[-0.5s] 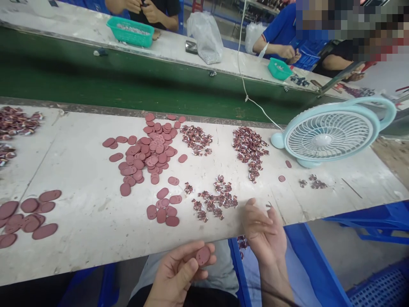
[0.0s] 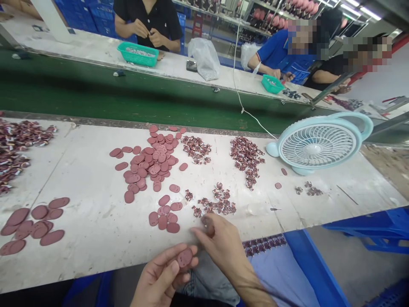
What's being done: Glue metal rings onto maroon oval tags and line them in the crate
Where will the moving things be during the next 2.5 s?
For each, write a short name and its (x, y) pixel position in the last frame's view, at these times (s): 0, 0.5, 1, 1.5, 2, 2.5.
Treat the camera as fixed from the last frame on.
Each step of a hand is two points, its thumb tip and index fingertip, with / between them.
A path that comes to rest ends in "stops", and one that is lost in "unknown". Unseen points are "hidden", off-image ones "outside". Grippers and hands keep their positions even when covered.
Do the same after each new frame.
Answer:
maroon oval tag: (185, 258) (185, 255) (195, 260) (196, 258) (197, 259) (202, 264)
metal ring with maroon loop: (204, 221) (216, 251) (215, 275) (206, 253) (211, 259) (209, 262)
left hand: (183, 258)/(184, 246) (186, 256)/(186, 243) (194, 265)/(194, 250) (197, 266)/(194, 249) (198, 264)/(195, 248) (202, 268)/(200, 272)
right hand: (196, 230)/(202, 223) (214, 246)/(214, 248) (218, 275)/(212, 269) (211, 255)/(208, 250) (208, 263)/(208, 255) (207, 268)/(206, 260)

